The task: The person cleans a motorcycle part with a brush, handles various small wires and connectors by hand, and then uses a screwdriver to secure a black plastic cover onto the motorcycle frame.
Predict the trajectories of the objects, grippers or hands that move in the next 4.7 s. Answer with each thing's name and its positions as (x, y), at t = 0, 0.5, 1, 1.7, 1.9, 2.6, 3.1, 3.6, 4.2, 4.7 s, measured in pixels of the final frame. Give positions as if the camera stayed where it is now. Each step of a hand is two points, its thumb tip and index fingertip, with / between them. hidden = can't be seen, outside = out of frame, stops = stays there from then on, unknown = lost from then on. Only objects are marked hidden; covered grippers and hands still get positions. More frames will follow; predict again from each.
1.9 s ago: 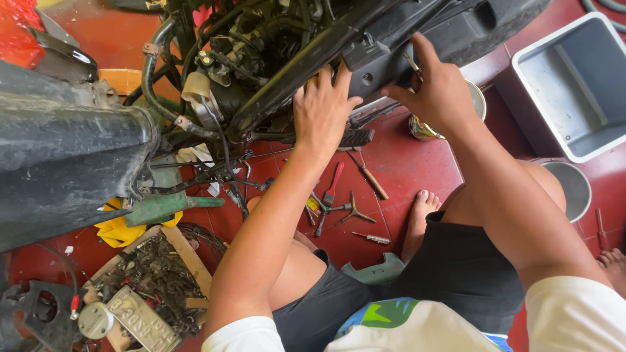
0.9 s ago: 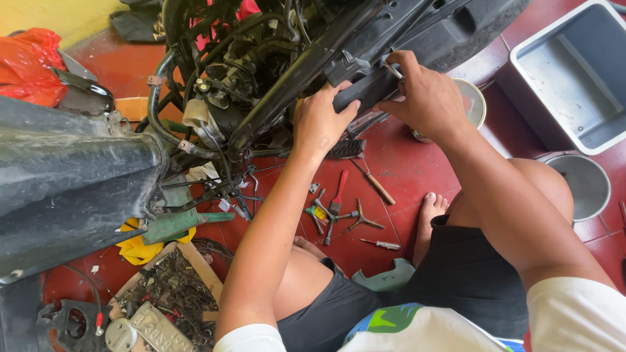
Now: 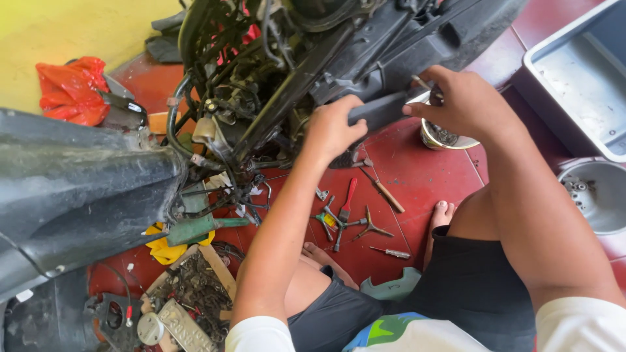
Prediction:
black vented plastic cover: (375, 112) (375, 106) (369, 114) (381, 130) (382, 130) (349, 140) (349, 143) (350, 142) (392, 128) (375, 123)
small silver metal tool: (421, 83) (426, 80) (395, 99) (397, 118) (401, 118) (407, 139) (431, 134) (409, 133) (407, 116) (386, 116)
left hand: (363, 122)/(359, 110) (362, 119)/(361, 109) (362, 124)/(360, 110) (370, 136)/(369, 128) (366, 137)/(367, 129) (386, 135)/(388, 135) (385, 138)/(390, 139) (395, 141)/(394, 140) (375, 133)/(389, 120) (376, 134)/(381, 105)
right hand: (405, 110)/(417, 87) (407, 101)/(420, 83) (389, 120)/(393, 96) (400, 128)/(400, 122) (401, 128)/(407, 124) (406, 148)/(410, 143) (426, 141)/(429, 137) (411, 138)/(415, 137) (404, 141)/(408, 119) (386, 131)/(387, 109)

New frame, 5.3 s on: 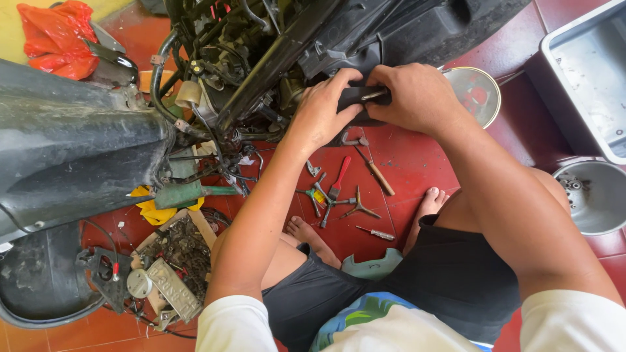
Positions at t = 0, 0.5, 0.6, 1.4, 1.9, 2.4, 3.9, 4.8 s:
black vented plastic cover: (358, 99) (354, 110) (353, 110) (350, 116) (357, 116) (356, 118) (353, 117) (344, 110)
small silver metal tool: (373, 96) (376, 93) (378, 95) (387, 119) (389, 116) (396, 124) (389, 117) (377, 103)
left hand: (359, 110)/(360, 82) (341, 136)/(337, 117) (346, 143)/(339, 123) (356, 166)/(354, 155) (287, 139)/(281, 125) (302, 137)/(284, 119) (299, 139)/(286, 127) (294, 134)/(280, 116)
right hand: (373, 105)/(376, 89) (375, 113)/(377, 99) (374, 112)/(379, 99) (374, 128)/(383, 112) (377, 128)/(391, 110) (383, 132)/(404, 123) (380, 129)/(397, 115) (369, 114)/(382, 101)

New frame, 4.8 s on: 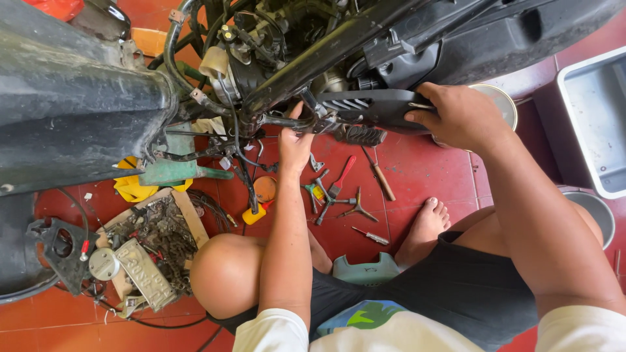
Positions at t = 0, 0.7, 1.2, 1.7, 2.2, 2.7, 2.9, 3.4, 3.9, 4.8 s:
black vented plastic cover: (379, 108) (379, 109) (378, 109) (372, 106) (369, 98) (371, 99) (365, 96) (370, 92) (372, 96) (366, 92)
small silver metal tool: (421, 106) (420, 101) (420, 102) (412, 95) (407, 97) (411, 99) (407, 95) (409, 79) stops
left hand: (316, 124)/(304, 103) (306, 125)/(298, 115) (305, 126)/(299, 116) (300, 126)/(297, 116) (303, 126)/(297, 114) (290, 123)/(287, 111) (291, 127)/(288, 113) (289, 125)/(280, 111) stops
right hand: (411, 117)/(424, 105) (409, 119)/(418, 104) (407, 117)/(421, 110) (402, 111)/(411, 96) (395, 107)/(411, 93) (399, 109)/(413, 93) (395, 106)/(408, 86) (392, 93)/(407, 80) (396, 94)/(409, 84) (392, 92)/(406, 74)

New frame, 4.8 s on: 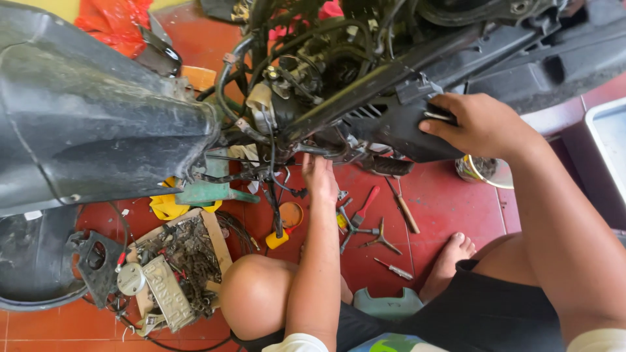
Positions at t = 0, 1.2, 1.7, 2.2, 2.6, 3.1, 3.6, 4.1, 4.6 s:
black vented plastic cover: (395, 125) (390, 135) (383, 126) (382, 122) (386, 129) (389, 131) (386, 129) (381, 121) (385, 118)
small silver metal tool: (437, 115) (427, 137) (417, 110) (411, 106) (417, 108) (423, 108) (417, 108) stops
left hand: (320, 148)/(314, 137) (320, 151)/(316, 135) (325, 153)/(312, 138) (323, 151)/(315, 142) (325, 157)/(318, 158) (325, 156)/(319, 144) (384, 168)/(378, 159) (413, 140)/(407, 135) (410, 138)/(406, 134)
right hand: (422, 125)/(435, 109) (418, 145)/(422, 124) (408, 125)/(423, 115) (409, 124)/(411, 106) (411, 135)/(415, 119) (412, 134)/(421, 125) (407, 131)/(409, 111) (405, 129)/(408, 111) (404, 122)/(407, 109)

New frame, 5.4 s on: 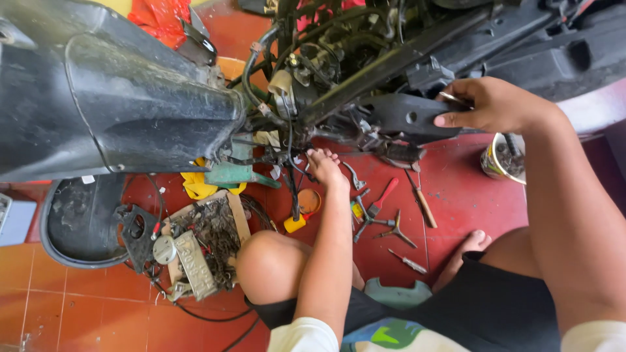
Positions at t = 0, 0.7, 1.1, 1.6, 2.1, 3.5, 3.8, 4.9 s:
black vented plastic cover: (399, 115) (385, 112) (380, 114) (373, 113) (368, 120) (376, 114) stops
small silver metal tool: (452, 98) (452, 90) (430, 95) (403, 108) (391, 103) (405, 103) stops
left hand: (310, 153)/(323, 153) (319, 145)/(317, 146) (320, 147)/(325, 147) (321, 156)/(329, 155) (326, 160)/(330, 160) (335, 154)/(344, 151) (343, 144)/(348, 152) (317, 144)/(317, 153)
right hand: (437, 124)/(443, 110) (430, 104)/(455, 112) (407, 103)/(426, 119) (390, 116)/(406, 121) (382, 107)/(392, 112) (389, 107)/(394, 111) (384, 112)/(399, 114) (394, 104)/(417, 122)

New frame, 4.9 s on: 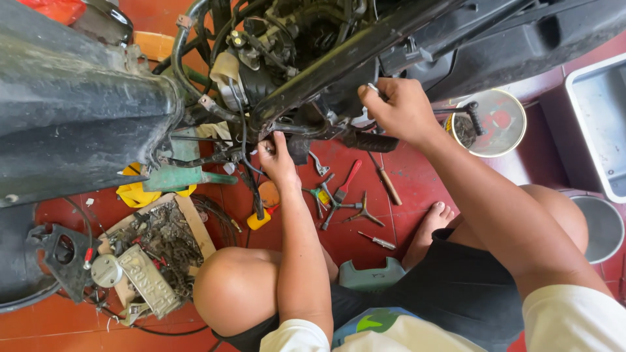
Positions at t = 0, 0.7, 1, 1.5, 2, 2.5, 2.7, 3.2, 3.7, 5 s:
black vented plastic cover: (342, 101) (330, 98) (326, 90) (321, 123) hidden hidden hidden (310, 104) (324, 105) (348, 103)
small silver metal tool: (373, 89) (373, 91) (402, 80) (388, 119) (381, 127) (374, 121) (386, 105) (388, 89) (388, 86) (413, 74)
left hand: (276, 136)/(277, 146) (286, 151)/(293, 153) (294, 146)/(298, 140) (292, 150)/(292, 143) (286, 159)/(281, 149) (286, 155)/(283, 146) (285, 149)/(282, 140) (263, 142)/(261, 138) (277, 136)/(279, 143) (285, 138)/(281, 142)
right hand: (363, 89)/(390, 109) (356, 101)/(391, 106) (390, 91)/(380, 79) (396, 122)/(393, 120) (384, 159)/(382, 101) (381, 126)/(384, 109) (391, 110)/(398, 99) (389, 95)/(393, 107) (387, 90)/(386, 100) (393, 79)/(443, 96)

